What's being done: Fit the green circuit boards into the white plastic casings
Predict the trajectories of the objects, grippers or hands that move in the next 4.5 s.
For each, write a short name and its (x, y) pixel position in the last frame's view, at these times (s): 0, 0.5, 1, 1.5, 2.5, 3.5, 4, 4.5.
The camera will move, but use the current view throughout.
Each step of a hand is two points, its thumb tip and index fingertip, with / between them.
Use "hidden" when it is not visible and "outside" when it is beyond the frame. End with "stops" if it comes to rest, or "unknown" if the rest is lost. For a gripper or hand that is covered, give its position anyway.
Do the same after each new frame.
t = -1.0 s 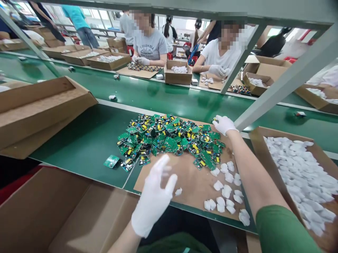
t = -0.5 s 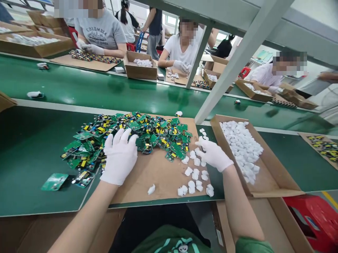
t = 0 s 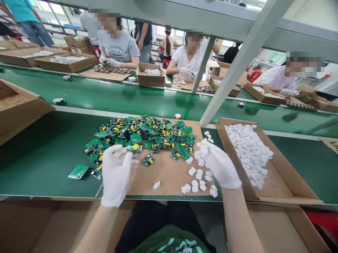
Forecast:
green circuit board: (134, 148) (154, 186) (168, 191) (167, 183) (163, 194) (170, 206) (164, 214) (166, 220)
white plastic casing: (201, 150) (190, 174) (183, 187) (180, 186) (168, 196) (165, 212) (166, 215) (170, 223)
left hand: (132, 152)/(125, 141) (156, 189)/(161, 171) (168, 182)/(171, 171) (167, 190)/(164, 169) (159, 186)/(175, 188) (167, 196)/(180, 200) (181, 224)/(176, 218) unknown
right hand: (207, 149)/(201, 142) (187, 178)/(187, 169) (183, 186)/(184, 183) (183, 183)/(180, 174) (170, 200)/(169, 188) (169, 219)/(167, 210) (173, 223)/(172, 208) (172, 237)/(168, 213)

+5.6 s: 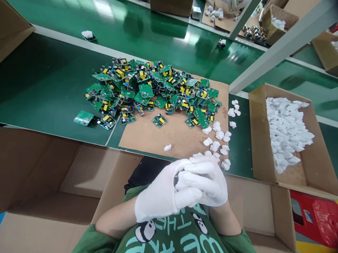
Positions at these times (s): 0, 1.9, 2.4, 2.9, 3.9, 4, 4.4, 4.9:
green circuit board: (178, 181) (182, 190) (180, 187) (212, 79) (211, 60) stops
white plastic casing: (182, 182) (188, 190) (189, 193) (214, 75) (212, 55) stops
green circuit board: (159, 121) (159, 121) (159, 121) (159, 121) (176, 153) (177, 156) (183, 162) (180, 162)
white plastic casing: hidden hidden hidden hidden (220, 143) (212, 152) (204, 165) (188, 165)
left hand: (202, 196)/(195, 186) (203, 197)/(200, 203) (203, 201)/(203, 187) (161, 128)/(157, 114) (183, 159)/(175, 141) (187, 163)/(179, 143) (177, 151)/(189, 146) (181, 153)/(191, 148)
right hand: (185, 199)/(185, 178) (192, 208)/(194, 179) (193, 206)/(183, 181) (212, 73)/(213, 71) (223, 150)/(220, 136) (217, 152)/(214, 145) (207, 161)/(206, 159) (187, 167)/(185, 158)

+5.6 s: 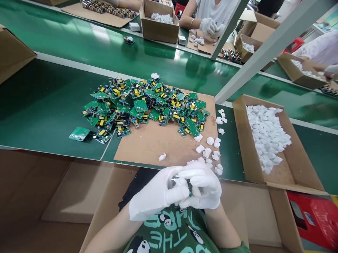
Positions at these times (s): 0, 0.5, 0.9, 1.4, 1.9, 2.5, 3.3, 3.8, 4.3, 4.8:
green circuit board: (186, 187) (187, 190) (184, 192) (184, 197) (184, 194) (179, 191) (186, 186) (197, 138) (205, 107) (210, 84)
white plastic casing: (181, 184) (182, 189) (185, 194) (177, 192) (175, 189) (176, 188) (171, 178) (202, 106) (213, 80) (212, 79)
left hand: (196, 191)/(193, 191) (195, 197)/(194, 196) (191, 189)/(191, 199) (199, 200)/(199, 209) (200, 197)/(195, 206) (203, 213)/(197, 205) (187, 178)/(184, 200) (166, 135)/(171, 126) (164, 125)/(165, 113) (162, 129)/(151, 117)
right hand: (183, 207)/(191, 182) (188, 217)/(184, 185) (189, 214)/(184, 186) (191, 221)/(186, 189) (184, 211)/(180, 183) (190, 209)/(182, 188) (188, 206)/(190, 168) (169, 136)/(160, 132) (204, 95)/(205, 90) (200, 140)/(200, 140)

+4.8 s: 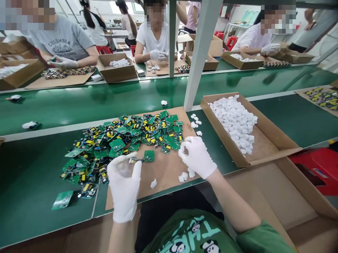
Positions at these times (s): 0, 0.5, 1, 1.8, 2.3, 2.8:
green circuit board: (134, 160) (149, 201) (161, 192) (159, 186) (161, 188) (157, 203)
white plastic casing: (184, 150) (183, 169) (175, 180) (166, 182) (167, 186) (160, 206)
left hand: (138, 160)/(125, 153) (147, 184)/(152, 184) (151, 185)/(162, 174) (157, 200)/(152, 176) (155, 207)/(151, 178) (171, 203)/(169, 204)
right hand: (182, 151)/(182, 152) (182, 171)/(177, 163) (180, 176)/(177, 181) (166, 185)/(165, 172) (165, 192)/(164, 182) (163, 217)/(162, 203)

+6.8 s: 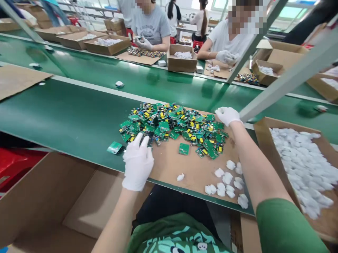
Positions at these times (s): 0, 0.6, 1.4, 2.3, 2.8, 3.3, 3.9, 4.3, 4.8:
green circuit board: hidden (152, 145) (196, 183) (201, 181) (204, 195) (208, 200) (204, 203) (205, 207) (212, 210)
white plastic casing: hidden (232, 165) (235, 185) (207, 185) (212, 198) (204, 194) (205, 201) (207, 211) (210, 212)
left hand: (150, 148)/(149, 137) (152, 148)/(147, 147) (211, 193)/(199, 168) (199, 187)/(198, 168) (216, 194)/(215, 196) (216, 199)/(217, 195) (215, 204)/(220, 204) (221, 228)/(220, 218) (213, 196)/(215, 213)

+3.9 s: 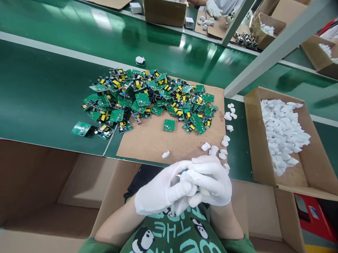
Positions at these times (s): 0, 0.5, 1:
green circuit board: (185, 181) (187, 185) (194, 186)
white plastic casing: (186, 179) (189, 188) (192, 188)
left hand: (196, 183)/(202, 179) (202, 204)/(202, 193) (195, 173)/(197, 187)
right hand: (194, 201)/(187, 173) (194, 202)/(191, 186) (194, 200)/(194, 183)

